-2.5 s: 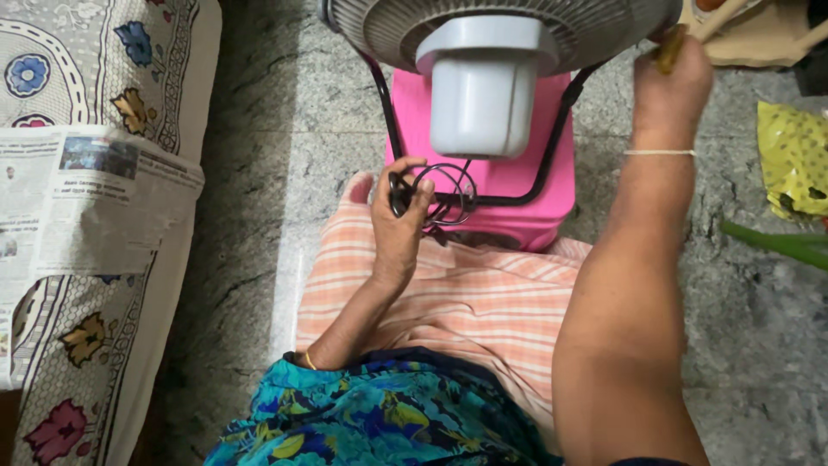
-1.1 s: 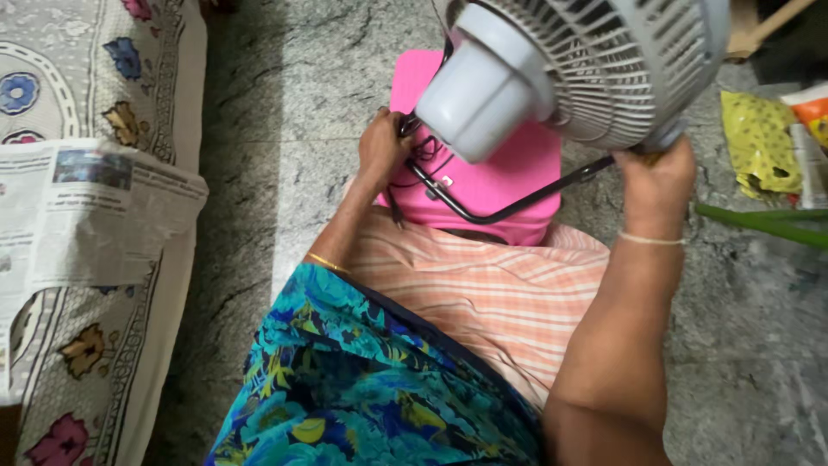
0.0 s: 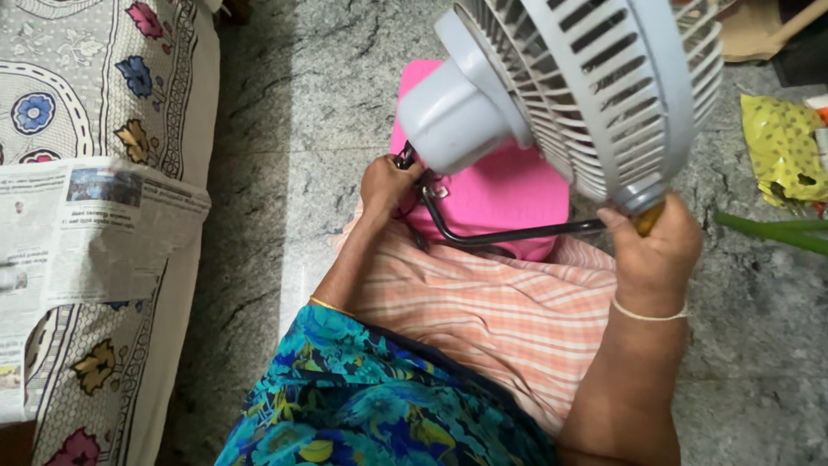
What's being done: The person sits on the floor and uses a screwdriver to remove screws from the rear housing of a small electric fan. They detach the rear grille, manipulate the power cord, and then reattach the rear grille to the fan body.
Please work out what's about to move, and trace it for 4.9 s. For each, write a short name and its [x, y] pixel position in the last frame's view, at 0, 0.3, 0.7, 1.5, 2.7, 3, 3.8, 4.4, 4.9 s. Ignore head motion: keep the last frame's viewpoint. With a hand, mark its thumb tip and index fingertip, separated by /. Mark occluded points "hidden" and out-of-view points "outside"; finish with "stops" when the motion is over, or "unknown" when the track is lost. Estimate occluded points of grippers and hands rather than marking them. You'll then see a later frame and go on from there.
grey electric table fan: [556, 97] [534, 94] [529, 95] [527, 99] [505, 93] [501, 87] [502, 105] [568, 73] [551, 66]
coiled black power cord: [413, 166] [394, 130] [388, 125] [395, 133] [454, 264] [452, 257] [401, 273] [350, 107] [354, 88]
amber-handled screwdriver: [648, 217] [581, 242] [573, 242] [559, 252] [504, 286] hidden hidden [752, 108] [741, 114]
left hand: [424, 162]/[404, 173] [413, 132]/[399, 136] [404, 128]/[387, 143] [404, 149]/[390, 122] [507, 274]/[490, 252] [505, 271]/[489, 258] [450, 285]/[434, 249] [375, 103]/[385, 113] [371, 76]/[380, 84]
right hand: [602, 210]/[626, 198] [544, 227]/[568, 229] [538, 228]/[552, 224] [522, 243]/[537, 235] [480, 283]/[495, 245] [549, 280]/[558, 268] [647, 16]/outside [738, 81]/[717, 53] [737, 95]/[721, 92]

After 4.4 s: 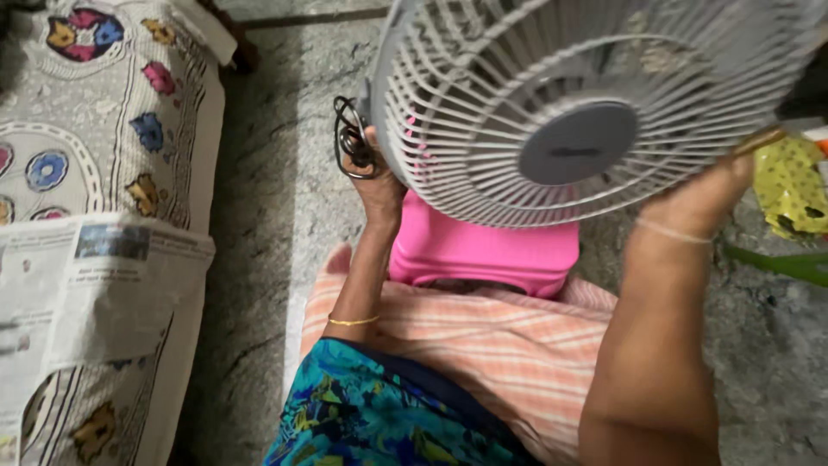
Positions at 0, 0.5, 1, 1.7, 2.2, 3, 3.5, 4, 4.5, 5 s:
grey electric table fan: [569, 104] [552, 95] [554, 124] [550, 146] [551, 147] [558, 94] [558, 88] [566, 88] [567, 81] [566, 99]
coiled black power cord: [353, 138] [357, 120] [362, 123] [363, 131] [362, 129] [365, 119] [366, 124] stops
amber-handled screwdriver: [759, 141] [755, 149] [523, 256] [506, 235] [512, 230] stops
small white cloth scrap: hidden hidden hidden hidden hidden hidden [553, 91] [519, 136] [533, 123] [569, 123]
left hand: [378, 134]/[388, 142] [373, 108]/[382, 115] [379, 114]/[388, 123] [380, 113]/[390, 123] [381, 113]/[389, 125] [381, 110]/[390, 123] [385, 111]/[395, 126] [387, 115]/[395, 127] [390, 117]/[397, 120] [385, 117]/[393, 118]
right hand: [744, 111]/[720, 82] [743, 124]/[727, 119] [509, 281]/[528, 260] [495, 249]/[509, 231] [520, 243]/[527, 234] [583, 103]/[593, 80] [548, 102]/[558, 91] [517, 148]/[514, 140] [540, 146]/[528, 128] [545, 146]/[556, 128]

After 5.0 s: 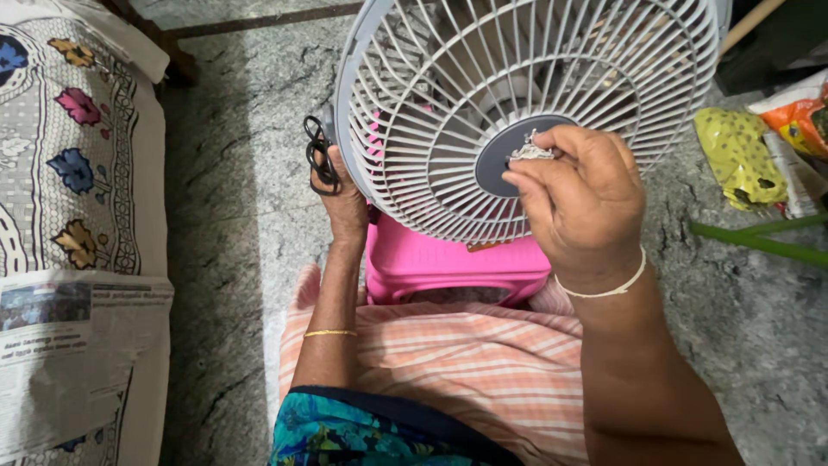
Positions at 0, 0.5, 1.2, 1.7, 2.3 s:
grey electric table fan: [521, 110] [524, 110] [509, 116] [510, 139] [518, 120]
small white cloth scrap: [532, 150] [535, 149] [738, 106] [726, 105] [713, 103]
right hand: [509, 175]/[519, 158] [524, 166]/[518, 152] [742, 102]/[743, 113] [700, 96]/[668, 83] [739, 88]/[742, 99]

